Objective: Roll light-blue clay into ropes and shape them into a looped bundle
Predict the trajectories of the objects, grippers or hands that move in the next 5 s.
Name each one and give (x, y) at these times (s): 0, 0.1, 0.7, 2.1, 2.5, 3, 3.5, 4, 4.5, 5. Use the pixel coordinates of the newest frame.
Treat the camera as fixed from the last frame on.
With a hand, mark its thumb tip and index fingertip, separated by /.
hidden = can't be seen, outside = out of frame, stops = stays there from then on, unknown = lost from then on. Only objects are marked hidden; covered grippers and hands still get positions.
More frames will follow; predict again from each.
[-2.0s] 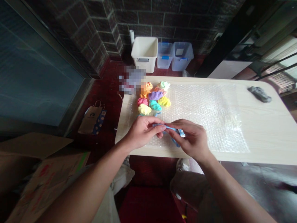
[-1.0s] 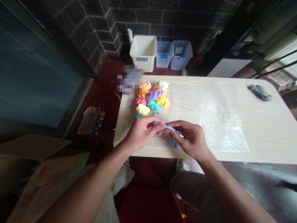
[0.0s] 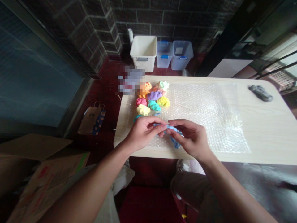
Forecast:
right hand: (169, 132)/(167, 125) (169, 132)/(165, 125) (169, 132)/(166, 127) (169, 132)/(167, 132) (170, 132)/(169, 130) (168, 132)/(167, 128) (168, 133)/(165, 127) (169, 133)/(166, 127) (169, 133)/(169, 127) (163, 129)/(163, 126)

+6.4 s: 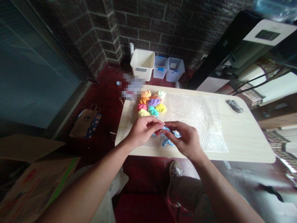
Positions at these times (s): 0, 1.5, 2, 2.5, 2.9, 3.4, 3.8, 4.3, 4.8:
short light-blue clay rope: (166, 128) (164, 127) (166, 130) (166, 129) (165, 124) (164, 123) (164, 125) (167, 124) (162, 120)
left hand: (167, 125)/(164, 126) (168, 130)/(168, 126) (167, 129)/(165, 131) (166, 126)/(164, 127) (165, 124)/(163, 122) (163, 122)/(161, 122) (163, 121)/(161, 125) (167, 123)/(164, 124) (164, 121)/(165, 120)
right hand: (164, 131)/(164, 127) (167, 132)/(164, 130) (166, 132)/(163, 129) (164, 132)/(161, 129) (166, 127)/(162, 124) (164, 125)/(159, 124) (163, 127)/(160, 123) (165, 128)/(163, 122) (165, 125)/(163, 123)

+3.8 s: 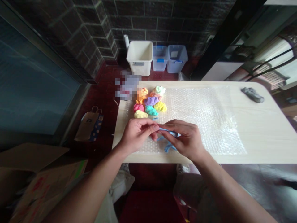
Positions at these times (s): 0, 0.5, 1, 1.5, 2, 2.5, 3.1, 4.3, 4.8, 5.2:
short light-blue clay rope: (163, 129) (166, 130) (159, 125) (159, 126) (157, 129) (171, 118) (179, 121) (187, 130) (184, 130) (181, 125)
left hand: (162, 126)/(160, 129) (165, 130)/(163, 129) (161, 128)/(164, 124) (161, 125)/(161, 128) (158, 122)/(156, 131) (172, 126)/(175, 120) (178, 126)/(174, 133) (191, 131)/(184, 128) (186, 133)/(181, 126) (183, 129)/(179, 121)
right hand: (162, 132)/(157, 129) (164, 135)/(161, 128) (163, 131)/(162, 128) (161, 131)/(160, 129) (159, 134)/(158, 131) (172, 118)/(167, 118) (179, 122)/(178, 121) (186, 137)/(185, 129) (189, 137)/(185, 129) (193, 132)/(187, 120)

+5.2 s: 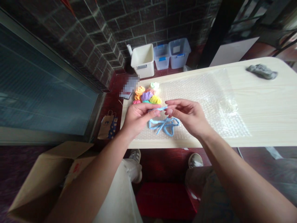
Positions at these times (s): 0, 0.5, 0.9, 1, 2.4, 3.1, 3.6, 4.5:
left hand: (162, 112)/(161, 106) (163, 109)/(164, 111) (160, 109)/(161, 107) (161, 112)/(161, 107) (162, 112)/(162, 111) stops
right hand: (167, 112)/(166, 104) (164, 114)/(163, 110) (163, 115)/(163, 109) (163, 115)/(164, 109) (163, 116)/(163, 108) (164, 114)/(164, 113) (163, 115)/(161, 112) (163, 114)/(162, 114)

